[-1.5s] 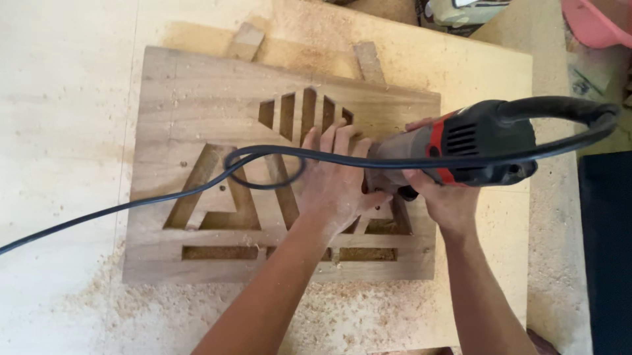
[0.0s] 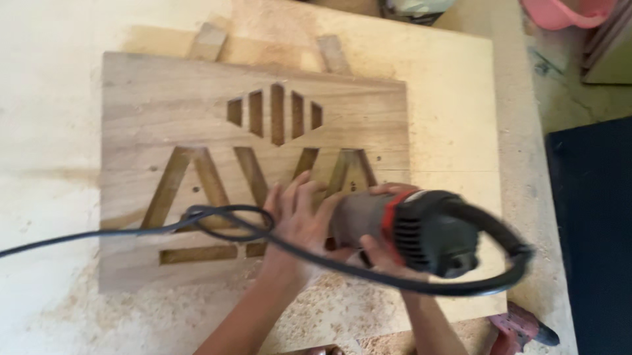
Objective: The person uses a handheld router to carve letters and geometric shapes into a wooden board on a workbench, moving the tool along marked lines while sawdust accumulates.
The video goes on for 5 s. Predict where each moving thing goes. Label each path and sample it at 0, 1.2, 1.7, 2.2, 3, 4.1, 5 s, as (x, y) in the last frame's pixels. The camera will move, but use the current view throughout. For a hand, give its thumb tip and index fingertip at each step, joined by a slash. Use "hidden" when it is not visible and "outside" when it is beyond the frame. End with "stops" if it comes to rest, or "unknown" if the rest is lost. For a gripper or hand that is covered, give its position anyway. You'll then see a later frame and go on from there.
grey, red and black corded trim router: (397, 229) (426, 224) (419, 158) (410, 157) (427, 206) (423, 180) (482, 172)
left hand: (353, 256)/(334, 196) (364, 250)/(360, 191) (365, 205)/(347, 144) (373, 192)/(352, 140) (383, 230)/(360, 173) (374, 217)/(353, 158) (403, 212)/(391, 141)
right hand: (358, 235)/(390, 190) (379, 227)/(425, 191) (380, 173)/(405, 143) (366, 183)/(397, 127) (385, 213)/(411, 161) (380, 198)/(405, 148) (431, 202)/(460, 145)

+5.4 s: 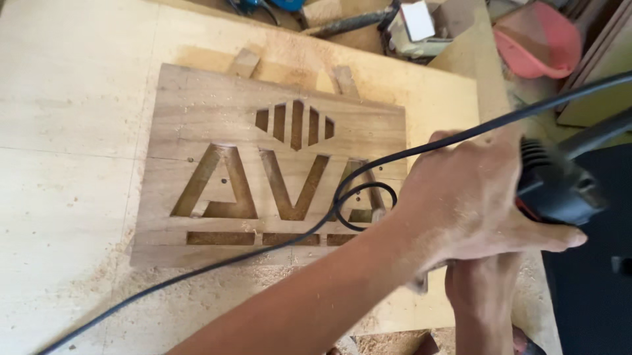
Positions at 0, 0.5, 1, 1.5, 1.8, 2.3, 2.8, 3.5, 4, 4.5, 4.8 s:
grey, red and black corded trim router: (523, 197) (488, 253) (478, 231) (473, 242) (461, 243) (426, 251) (414, 257) (391, 257) (435, 259) (396, 260) (366, 255)
left hand: (580, 254)/(505, 154) (451, 181)/(444, 187) (323, 144)/(312, 144) (367, 291)/(362, 209) (384, 286)/(370, 204) (359, 268)/(354, 206) (346, 274)/(341, 210) (329, 274)/(326, 209) (366, 273)/(363, 212) (332, 278)/(340, 212) (317, 275)/(322, 210)
right hand: (450, 225)/(470, 190) (468, 257)/(471, 224) (464, 225)/(449, 207) (464, 238)/(448, 220) (458, 240)/(448, 221) (390, 237)/(429, 225) (375, 243)/(417, 233) (368, 249)/(411, 242) (396, 250)/(433, 243) (364, 246)/(408, 238) (335, 234)/(387, 230)

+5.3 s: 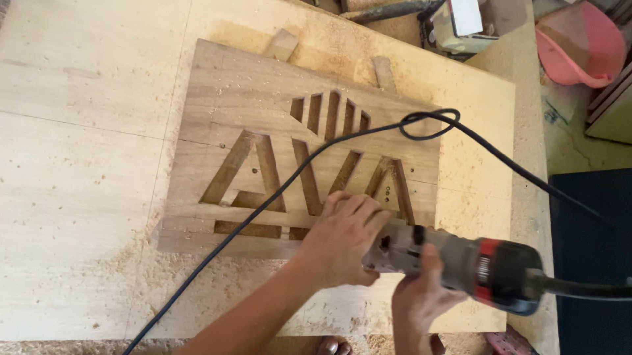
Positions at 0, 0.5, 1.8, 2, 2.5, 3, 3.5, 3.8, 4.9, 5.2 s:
grey, red and black corded trim router: (456, 264) (502, 274) (506, 265) (493, 266) (468, 268) (464, 280) (424, 285) (429, 276) (438, 269) (451, 268)
left hand: (372, 282)/(385, 214) (266, 259)/(284, 200) (407, 311)/(388, 219) (403, 302)/(389, 222) (389, 294)/(380, 223) (378, 292)/(375, 227) (347, 298)/(341, 231) (357, 295)/(353, 225) (362, 291)/(363, 227) (371, 295)/(374, 224)
right hand: (430, 252)/(456, 243) (502, 274)/(485, 250) (484, 264)/(487, 240) (473, 263)/(475, 241) (429, 257)/(452, 251) (427, 258)/(460, 251) (390, 263)/(428, 254) (397, 259)/(437, 252) (401, 255)/(451, 248) (421, 257)/(453, 245)

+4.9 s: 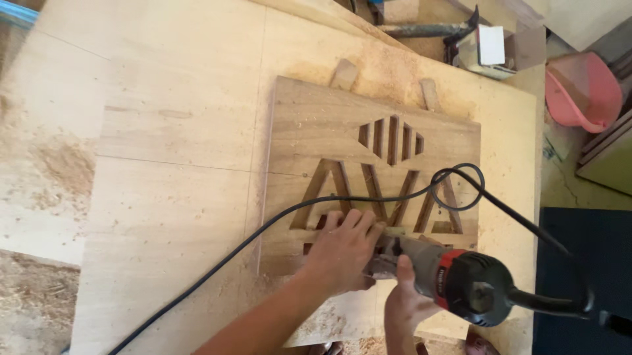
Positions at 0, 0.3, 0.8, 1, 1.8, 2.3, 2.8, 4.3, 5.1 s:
grey, red and black corded trim router: (440, 273) (454, 273) (481, 281) (452, 279) (426, 278) (411, 287) (361, 291) (379, 285) (365, 274)
left hand: (368, 285)/(376, 226) (376, 290)/(388, 224) (401, 308)/(422, 232) (374, 319)/(389, 230) (340, 294)/(349, 223) (335, 290)/(342, 225) (293, 297)/(305, 228) (320, 293)/(333, 223) (309, 285)/(322, 219)
right hand: (405, 257)/(451, 257) (427, 260)/(456, 254) (478, 273)/(463, 249) (455, 277)/(440, 254) (393, 266)/(433, 267) (364, 272)/(402, 256) (327, 276)/(367, 251) (340, 273)/(368, 253) (385, 293)/(408, 252)

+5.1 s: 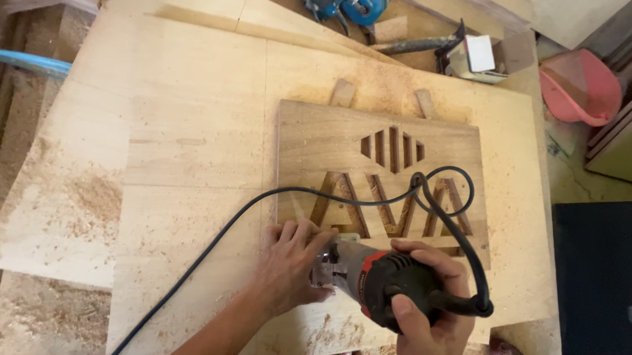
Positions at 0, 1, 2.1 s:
grey, red and black corded trim router: (380, 279) (394, 272) (516, 263)
left hand: (327, 296)/(334, 230) (332, 284)/(339, 227) (374, 186)/(348, 83)
right hand: (400, 294)/(418, 253) (341, 269)/(380, 240) (554, 271)/(547, 225)

